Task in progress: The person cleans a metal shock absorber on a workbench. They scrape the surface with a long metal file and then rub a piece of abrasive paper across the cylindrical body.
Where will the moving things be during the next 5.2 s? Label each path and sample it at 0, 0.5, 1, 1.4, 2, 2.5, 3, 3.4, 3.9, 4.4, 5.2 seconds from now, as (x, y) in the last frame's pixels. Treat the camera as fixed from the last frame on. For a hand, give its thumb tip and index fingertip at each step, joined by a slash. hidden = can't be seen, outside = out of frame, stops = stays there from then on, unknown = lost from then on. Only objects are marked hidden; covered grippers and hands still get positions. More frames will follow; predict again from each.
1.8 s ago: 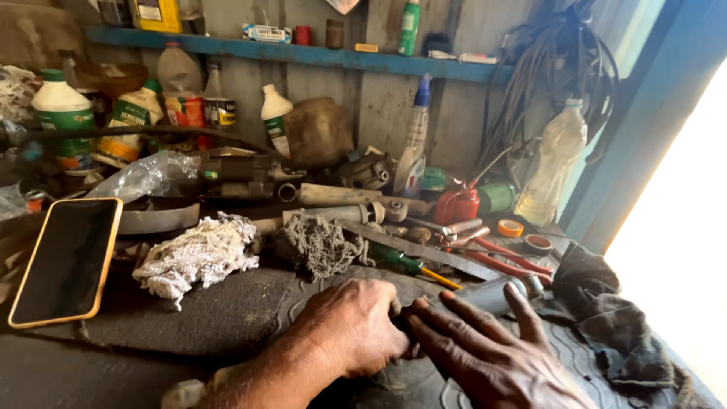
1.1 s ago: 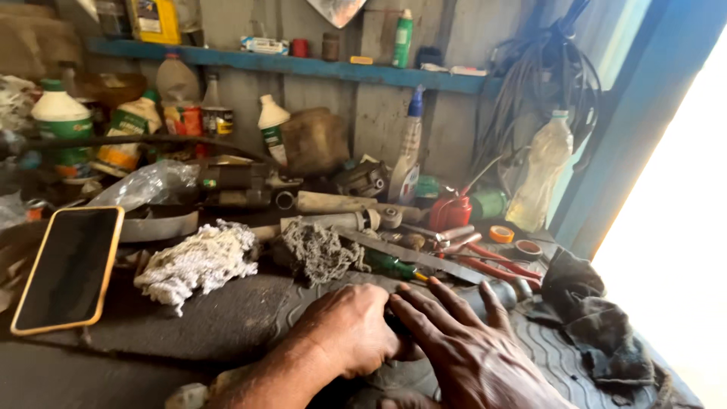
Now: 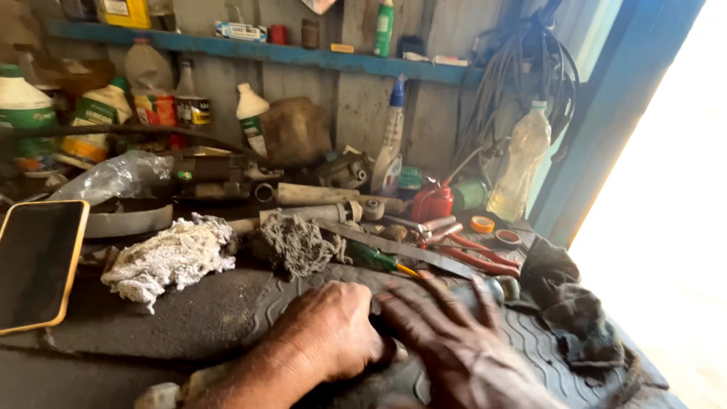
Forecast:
left hand: (396, 355)/(360, 329) (395, 355)/(362, 326) (402, 350)/(363, 321) (400, 349)/(363, 325) (405, 352)/(373, 324) (393, 355)/(365, 324) (379, 342)/(364, 320) (385, 341)/(358, 322) (396, 358)/(362, 326) stops
right hand: (405, 370)/(396, 293) (427, 357)/(431, 280) (430, 363)/(443, 268) (412, 369)/(415, 281) (455, 319)/(452, 277) (427, 375)/(420, 286) (422, 358)/(393, 306) (416, 366)/(385, 307) (430, 369)/(436, 280) (432, 359)/(445, 275) (419, 372)/(400, 307)

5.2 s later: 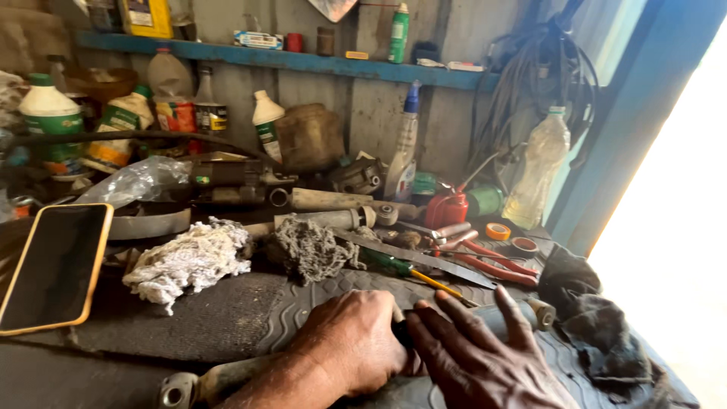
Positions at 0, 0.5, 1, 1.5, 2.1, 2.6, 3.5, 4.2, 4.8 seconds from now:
left hand: (417, 361)/(388, 332) (401, 354)/(379, 335) (417, 374)/(379, 340) (419, 378)/(385, 336) (420, 373)/(389, 336) (414, 374)/(387, 333) (410, 362)/(389, 334) (410, 378)/(386, 335) (415, 377)/(391, 331)
right hand: (436, 376)/(417, 309) (426, 366)/(397, 311) (420, 379)/(406, 313) (481, 356)/(496, 290) (513, 337)/(508, 287) (534, 301)/(521, 279) (439, 367)/(408, 301) (481, 355)/(490, 281) (511, 317)/(516, 280)

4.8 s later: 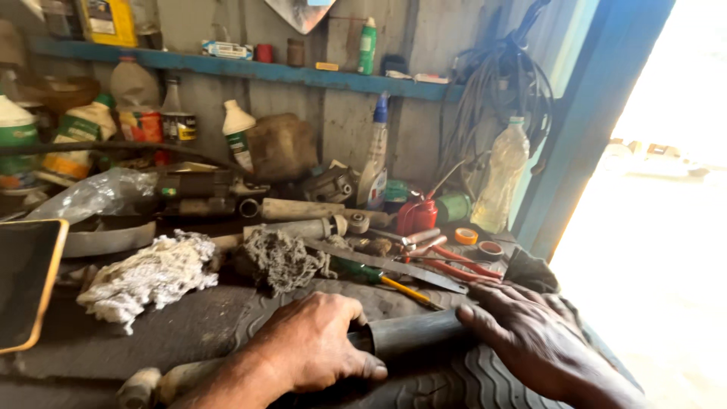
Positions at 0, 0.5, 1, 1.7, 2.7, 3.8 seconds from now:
piece of abrasive paper: hidden hidden (499, 266) (462, 307) (401, 331) (381, 333)
left hand: (377, 377)/(356, 334) (389, 376)/(353, 341) (391, 368)/(360, 332) (388, 361)/(363, 339) (386, 366)/(362, 340) (387, 370)/(360, 339)
right hand: (470, 315)/(476, 280) (576, 267)/(560, 249) (506, 286)/(501, 267) (463, 308)/(458, 298) (427, 332)/(421, 321) (406, 332)/(407, 323)

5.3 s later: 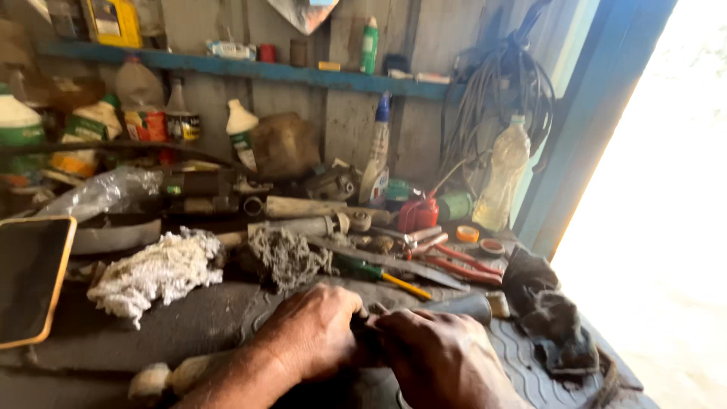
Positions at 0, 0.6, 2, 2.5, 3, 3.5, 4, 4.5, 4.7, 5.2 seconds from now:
metal shock absorber: (359, 329) (369, 333) (371, 324) (369, 320) (368, 328) (372, 329) (370, 337) (377, 332) stops
piece of abrasive paper: (373, 318) (423, 307) (380, 303) (377, 313) (380, 322) (382, 312) (377, 316) (462, 296) (440, 298) (392, 311)
left hand: (385, 360)/(353, 330) (377, 359)/(351, 322) (380, 343)/(363, 317) (384, 359)/(352, 319) (386, 336)/(354, 262) (382, 348)/(356, 272) (390, 369)/(366, 333) (394, 362)/(362, 324) (393, 358)/(372, 314) (397, 359)/(363, 333)
right hand: (399, 338)/(389, 329) (425, 318)/(419, 309) (386, 363)/(387, 297) (379, 388)/(388, 300) (379, 397)/(386, 309) (391, 386)/(394, 305) (392, 384)/(392, 304) (470, 347)/(470, 293) (462, 358)/(448, 293) (406, 371)/(402, 304)

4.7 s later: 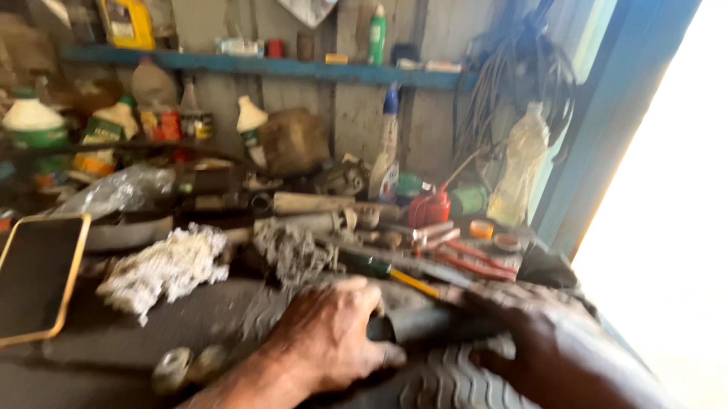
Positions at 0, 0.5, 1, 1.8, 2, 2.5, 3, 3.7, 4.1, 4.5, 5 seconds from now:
metal shock absorber: (382, 329) (384, 334) (386, 329) (403, 307) (389, 304) (381, 275) (373, 307) (421, 344) (411, 319) (418, 318) (436, 318)
piece of abrasive paper: (452, 297) (402, 311) (392, 310) hidden hidden hidden (459, 303) hidden hidden hidden (485, 258)
left hand: (403, 362)/(381, 315) (407, 362)/(372, 335) (397, 339)/(383, 324) (376, 322)/(395, 288) (376, 325)/(357, 283) (370, 255)/(379, 289) (376, 276)/(402, 290) (389, 298)/(401, 321) (350, 326)/(354, 310) (335, 364)/(337, 321) (340, 390)/(346, 325)
right hand: (477, 360)/(461, 291) (418, 374)/(412, 304) (403, 379)/(405, 292) (481, 380)/(489, 338) (468, 370)/(477, 334) (446, 350)/(449, 335) (471, 303)/(479, 317) (449, 348)/(439, 299) (473, 320)/(470, 280) (458, 376)/(471, 364) (494, 293)/(481, 269)

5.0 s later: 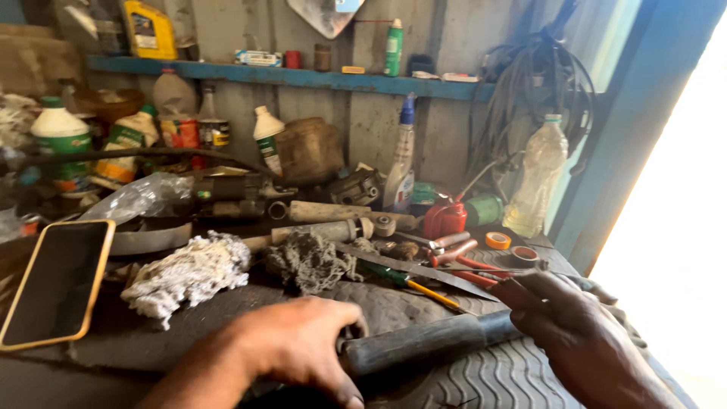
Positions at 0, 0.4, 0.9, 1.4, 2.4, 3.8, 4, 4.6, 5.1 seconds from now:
metal shock absorber: (454, 335) (445, 333) (468, 333) (481, 331) (471, 333) (448, 321) (444, 330) (462, 334) (453, 341)
piece of abrasive paper: (505, 274) (419, 321) (378, 337) (390, 329) hidden (389, 332) (459, 308) (431, 323) (404, 336)
left hand: (355, 405)/(361, 337) outside/(373, 354) outside/(373, 367) outside/(374, 365) (338, 362)/(348, 356) (374, 331)/(363, 345) (364, 373)/(369, 348) outside/(362, 353) (340, 407)/(332, 362)
right hand: (515, 311)/(502, 286) (435, 353)/(417, 328) (395, 352)/(384, 338) (421, 364)/(407, 337) (410, 373)/(384, 343) (423, 367)/(403, 340) (465, 341)/(451, 317) (434, 374)/(410, 333) (421, 377)/(405, 328)

